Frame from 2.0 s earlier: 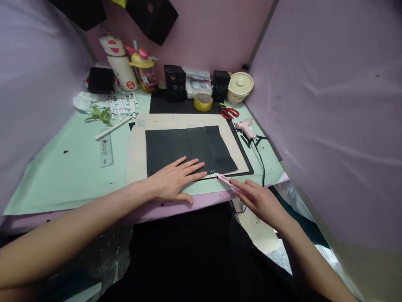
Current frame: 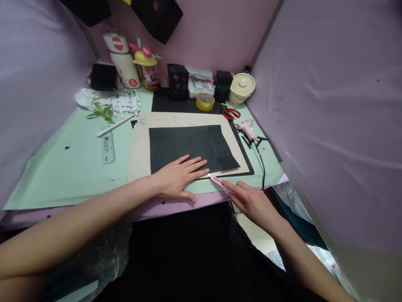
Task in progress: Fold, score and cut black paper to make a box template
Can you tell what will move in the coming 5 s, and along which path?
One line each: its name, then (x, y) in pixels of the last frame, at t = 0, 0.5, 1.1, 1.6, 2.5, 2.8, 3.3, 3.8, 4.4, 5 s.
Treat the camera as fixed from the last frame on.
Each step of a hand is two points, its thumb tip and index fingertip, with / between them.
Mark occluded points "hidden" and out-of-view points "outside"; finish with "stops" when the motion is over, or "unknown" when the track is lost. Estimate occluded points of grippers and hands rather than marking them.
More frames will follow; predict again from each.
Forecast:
pink utility knife: (219, 182) (217, 181) (217, 181) (217, 182) (210, 175) (213, 186) (214, 164) (213, 180) (207, 199) (248, 105)
thin black paper strip: hidden hidden hidden hidden hidden hidden hidden (206, 175) (202, 193) hidden
right hand: (231, 194)/(221, 180) (228, 192)/(219, 180) (229, 191)/(219, 179) (229, 193)/(217, 179) (219, 173)/(212, 165) (218, 177)/(213, 171) (219, 167)/(216, 167) (224, 179)/(218, 182) (221, 197)/(213, 198) (244, 110)/(241, 114)

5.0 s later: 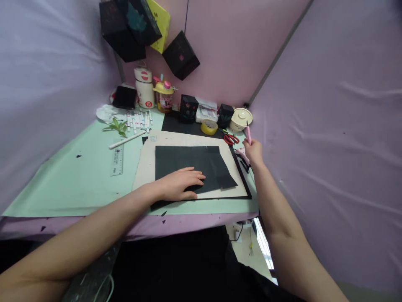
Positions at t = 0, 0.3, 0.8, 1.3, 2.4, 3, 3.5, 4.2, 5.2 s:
pink utility knife: (248, 135) (236, 168) (216, 195) (214, 196) (211, 202) (210, 200) (209, 200) (203, 203) (210, 198)
left hand: (199, 197)/(204, 187) (195, 195)/(190, 189) (194, 196)/(197, 193) (189, 192)/(199, 195) (185, 193)/(198, 193) (192, 195)/(201, 190) (181, 216)/(194, 192) (181, 218)/(194, 191) (190, 194)/(202, 190)
right hand: (245, 139)/(242, 142) (233, 175)/(231, 170) (227, 202)/(219, 194) (225, 202)/(217, 193) (224, 210)/(213, 198) (222, 209)/(213, 198) (224, 210)/(212, 197) (217, 213)/(205, 200) (224, 207)/(213, 196)

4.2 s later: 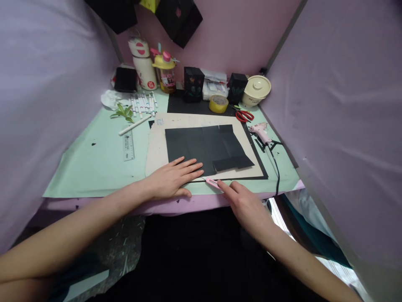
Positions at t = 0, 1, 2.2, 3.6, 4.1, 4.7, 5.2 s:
pink utility knife: (214, 184) (221, 179) (217, 183) (217, 189) (263, 127) (235, 159) (213, 172)
thin black paper strip: hidden hidden hidden (210, 178) (254, 118) hidden hidden
left hand: (193, 198)/(204, 173) (200, 176)/(212, 171) (199, 177)/(211, 172) (198, 176)/(213, 166) (198, 176)/(210, 165) (194, 175)/(186, 173) (192, 174)/(187, 178)
right hand: (229, 193)/(216, 181) (236, 188)/(225, 177) (230, 192)/(218, 179) (224, 178)/(218, 175) (260, 129)/(254, 128) (236, 166)/(238, 157) (225, 179)/(219, 172)

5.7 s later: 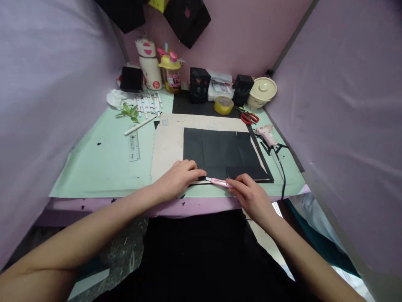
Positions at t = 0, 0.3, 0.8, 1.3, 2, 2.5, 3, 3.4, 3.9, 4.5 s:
pink utility knife: (219, 182) (219, 184) (215, 188) (219, 184) (216, 187) (206, 189) (208, 195) (201, 197) (272, 109) (253, 122)
thin black paper strip: hidden hidden hidden hidden hidden hidden hidden (201, 182) (269, 97) hidden
left hand: (198, 177)/(205, 176) (203, 179)/(201, 182) (202, 179)/(202, 184) (199, 176)/(211, 177) (191, 178)/(207, 179) (192, 177)/(206, 179) (192, 178)/(205, 179) (191, 174)/(206, 171) (190, 175)/(205, 172) (211, 137)/(205, 126)
right hand: (232, 187)/(226, 182) (231, 191)/(224, 184) (227, 195)/(219, 189) (232, 189)/(226, 184) (227, 193)/(220, 188) (216, 195)/(209, 191) (217, 188)/(210, 178) (214, 185)/(207, 185) (274, 115)/(272, 107) (255, 128)/(255, 126)

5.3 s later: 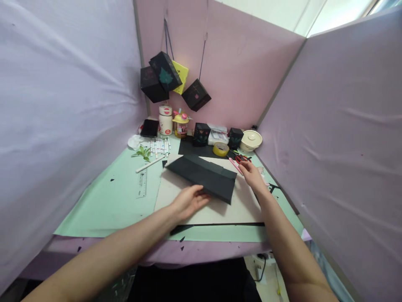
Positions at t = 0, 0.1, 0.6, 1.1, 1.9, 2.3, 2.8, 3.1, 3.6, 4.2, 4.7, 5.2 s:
creased black paper sheet: (202, 175) (203, 177) (212, 180) (207, 182) (209, 182) (210, 178) (208, 180) (208, 181) (209, 177) (207, 172) (209, 170) (212, 163)
left hand: (201, 182)/(203, 180) (214, 196)/(218, 201) (211, 179)/(212, 176) (209, 184)/(210, 172) (208, 185)/(209, 171) (205, 173)/(203, 173) (189, 160)/(185, 153) (187, 161)/(186, 151) (189, 155)/(185, 145) (187, 151)/(181, 143) (184, 150)/(177, 145) (191, 153)/(191, 156)
right hand: (238, 164)/(238, 162) (239, 164)/(239, 163) (227, 170)/(225, 164) (212, 180)/(211, 166) (213, 180)/(214, 168) (215, 176)/(216, 166) (225, 168)/(223, 165) (223, 170)/(221, 167) (223, 170)/(221, 167) (236, 166)/(236, 166) (235, 162)/(237, 166) (239, 158)/(240, 161)

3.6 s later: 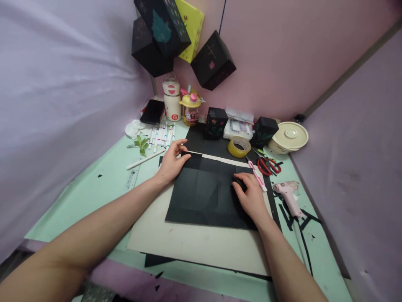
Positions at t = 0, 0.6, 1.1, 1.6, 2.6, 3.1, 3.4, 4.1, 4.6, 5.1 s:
creased black paper sheet: (212, 190) (211, 182) (214, 181) (220, 173) (220, 179) (219, 176) (216, 177) (221, 175) (233, 266) (199, 200)
left hand: (190, 155)/(187, 141) (187, 151)/(181, 139) (184, 149)/(176, 139) (192, 154)/(192, 157) (186, 155)/(186, 153) (184, 154)/(185, 151) (184, 154)/(184, 151) (184, 152)/(186, 148) (184, 152)/(185, 147) (183, 148)/(184, 143)
right hand: (235, 182)/(233, 176) (256, 178)/(255, 176) (254, 176)/(256, 181) (262, 173)/(263, 175) (264, 173)/(261, 176) (270, 173)/(268, 175) (262, 173)/(264, 176) (274, 171)/(268, 172) (190, 174)/(206, 193) (191, 201)/(192, 189)

